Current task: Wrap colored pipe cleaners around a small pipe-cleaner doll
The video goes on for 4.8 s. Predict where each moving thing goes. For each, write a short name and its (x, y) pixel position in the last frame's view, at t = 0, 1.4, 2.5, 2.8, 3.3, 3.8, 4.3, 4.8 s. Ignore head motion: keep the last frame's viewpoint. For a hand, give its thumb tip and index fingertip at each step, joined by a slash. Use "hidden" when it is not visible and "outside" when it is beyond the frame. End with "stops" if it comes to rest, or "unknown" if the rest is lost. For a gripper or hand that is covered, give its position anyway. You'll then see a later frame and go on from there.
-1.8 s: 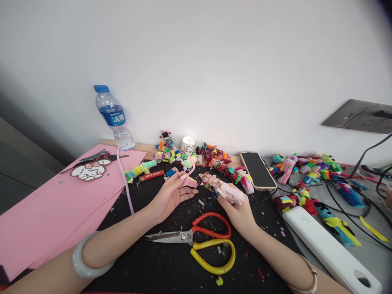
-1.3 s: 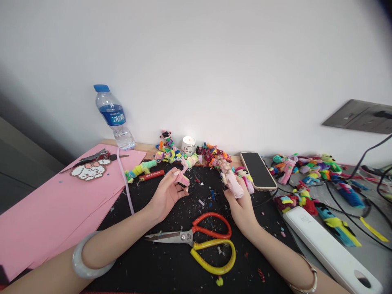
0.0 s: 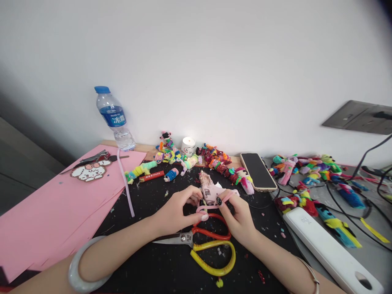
small pink pipe-cleaner doll: (203, 205) (202, 201) (200, 198) (200, 196) (200, 196) (199, 194) (201, 198) (200, 200)
left hand: (206, 217)/(205, 202) (204, 210)/(202, 196) (199, 194)/(196, 190) (198, 196)/(196, 192) (197, 195)/(195, 192) stops
right hand: (221, 202)/(221, 209) (221, 201)/(219, 208) (217, 211)/(214, 217) (218, 210)/(214, 214) (218, 210)/(213, 214) (218, 209)/(216, 216) (216, 212)/(212, 218) (214, 216)/(203, 216)

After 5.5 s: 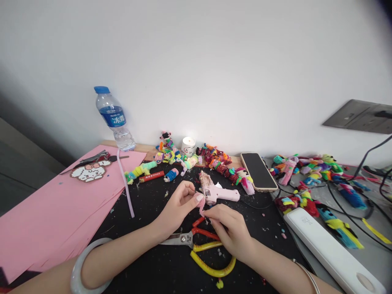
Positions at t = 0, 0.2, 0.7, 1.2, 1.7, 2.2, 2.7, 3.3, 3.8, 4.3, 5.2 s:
small pink pipe-cleaner doll: (201, 203) (202, 204) (202, 205) (203, 205) (205, 196) (207, 195) (206, 199) (207, 200) (207, 201) (207, 199) (204, 192)
left hand: (202, 195)/(195, 195) (203, 196)/(196, 196) (204, 198)/(197, 197) (203, 198)/(198, 198) (201, 197)/(201, 187) (201, 198)/(201, 193) (202, 199)/(198, 191) (204, 203)/(204, 193) (205, 206)/(205, 196) (204, 203)/(204, 192) (201, 196)/(203, 188)
right hand: (214, 217)/(201, 217) (212, 217)/(200, 217) (210, 218)/(199, 218) (210, 217)/(200, 217) (216, 210)/(207, 210) (218, 205)/(212, 210) (218, 202)/(213, 209) (217, 203)/(214, 214) (216, 203)/(212, 213) (217, 202)/(215, 215) (219, 201)/(217, 206)

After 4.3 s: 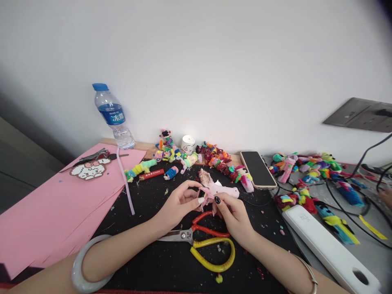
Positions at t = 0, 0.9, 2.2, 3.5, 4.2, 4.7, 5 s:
pale pink hot glue gun: (215, 188) (215, 188) (217, 187) (226, 178) (222, 187) (221, 188) (219, 191)
small pink pipe-cleaner doll: (207, 196) (204, 190) (195, 181) (193, 179) stops
left hand: (204, 200)/(204, 189) (201, 193)/(202, 186) (193, 185)/(191, 180) (191, 182)/(187, 179) (192, 181)/(190, 175) (191, 186)/(190, 180) (191, 185)/(188, 178)
right hand: (216, 199)/(214, 212) (218, 198)/(217, 203) (223, 194)/(220, 181) (227, 187)/(223, 177) (219, 191)/(219, 190) (218, 194)/(217, 191) (217, 197)/(215, 192)

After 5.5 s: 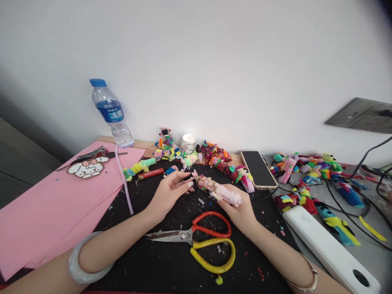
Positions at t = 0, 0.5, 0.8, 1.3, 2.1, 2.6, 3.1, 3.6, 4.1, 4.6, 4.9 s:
pale pink hot glue gun: (219, 190) (217, 190) (217, 190) (217, 191) (217, 191) (216, 191) (217, 191) (216, 191) (216, 191) (217, 189) (223, 182)
left hand: (193, 183)/(191, 177) (190, 180)/(189, 175) (190, 180)/(189, 176) (188, 179)/(189, 175) (187, 177)/(188, 174) (186, 176)/(186, 173) (185, 177)/(185, 174) (185, 177)/(186, 174) (185, 176)/(186, 174) (184, 175)/(184, 172) (183, 174)/(183, 172)
right hand: (217, 196)/(216, 192) (217, 197)/(216, 192) (217, 196)/(217, 194) (217, 196)/(215, 194) (217, 197)/(215, 195) (217, 196)/(215, 195) (216, 196)/(216, 197) (216, 196)/(216, 196) (216, 196)/(215, 196) (216, 195)/(214, 189) (222, 193)/(220, 181)

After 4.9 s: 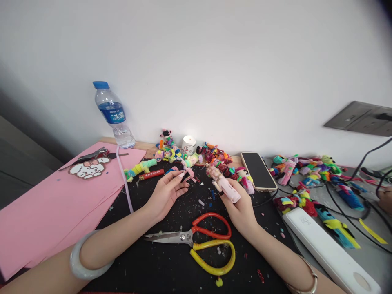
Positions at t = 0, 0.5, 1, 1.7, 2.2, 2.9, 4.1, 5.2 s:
pale pink hot glue gun: (223, 183) (216, 181) (213, 187) (215, 189) stops
small pink pipe-cleaner doll: (189, 173) (189, 172) (195, 178) (203, 188) (203, 189) (203, 193) (203, 197) (208, 201)
left hand: (184, 176)/(183, 173) (183, 174)/(182, 170) (188, 179)/(188, 175) (197, 188)/(197, 186) (196, 189)/(194, 186) (199, 194)/(196, 192) (199, 193)/(196, 192) (202, 203)/(202, 204)
right hand: (222, 194)/(221, 183) (222, 193)/(221, 179) (221, 200)/(215, 185) (216, 201)/(214, 205) (216, 205)/(218, 214) (218, 207)/(225, 219) (214, 210)/(205, 211) (221, 205)/(217, 210)

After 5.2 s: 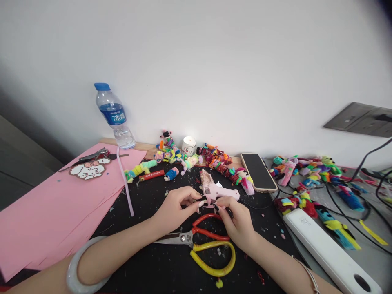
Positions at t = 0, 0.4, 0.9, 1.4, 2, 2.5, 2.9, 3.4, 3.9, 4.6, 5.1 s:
small pink pipe-cleaner doll: (208, 202) (209, 204) (209, 207) (209, 209) (209, 211) (208, 211) (208, 211) (207, 212) (207, 212) (208, 206) (207, 205)
left hand: (202, 203)/(202, 205) (203, 207)/(204, 210) (202, 210)/(206, 212) (205, 215)/(207, 216) (205, 217)/(207, 220) (206, 220)/(206, 221) (206, 220)/(204, 223) (208, 221)/(203, 222) (208, 219)/(203, 220) (208, 209)/(198, 207) (206, 205)/(198, 205)
right hand: (220, 205)/(216, 211) (220, 207)/(219, 213) (219, 207)/(218, 214) (217, 208)/(219, 215) (215, 208)/(218, 216) (215, 209)/(218, 217) (213, 211)/(218, 218) (213, 211)/(216, 218) (213, 211)/(214, 216) (213, 218)/(208, 206) (214, 219)/(207, 209)

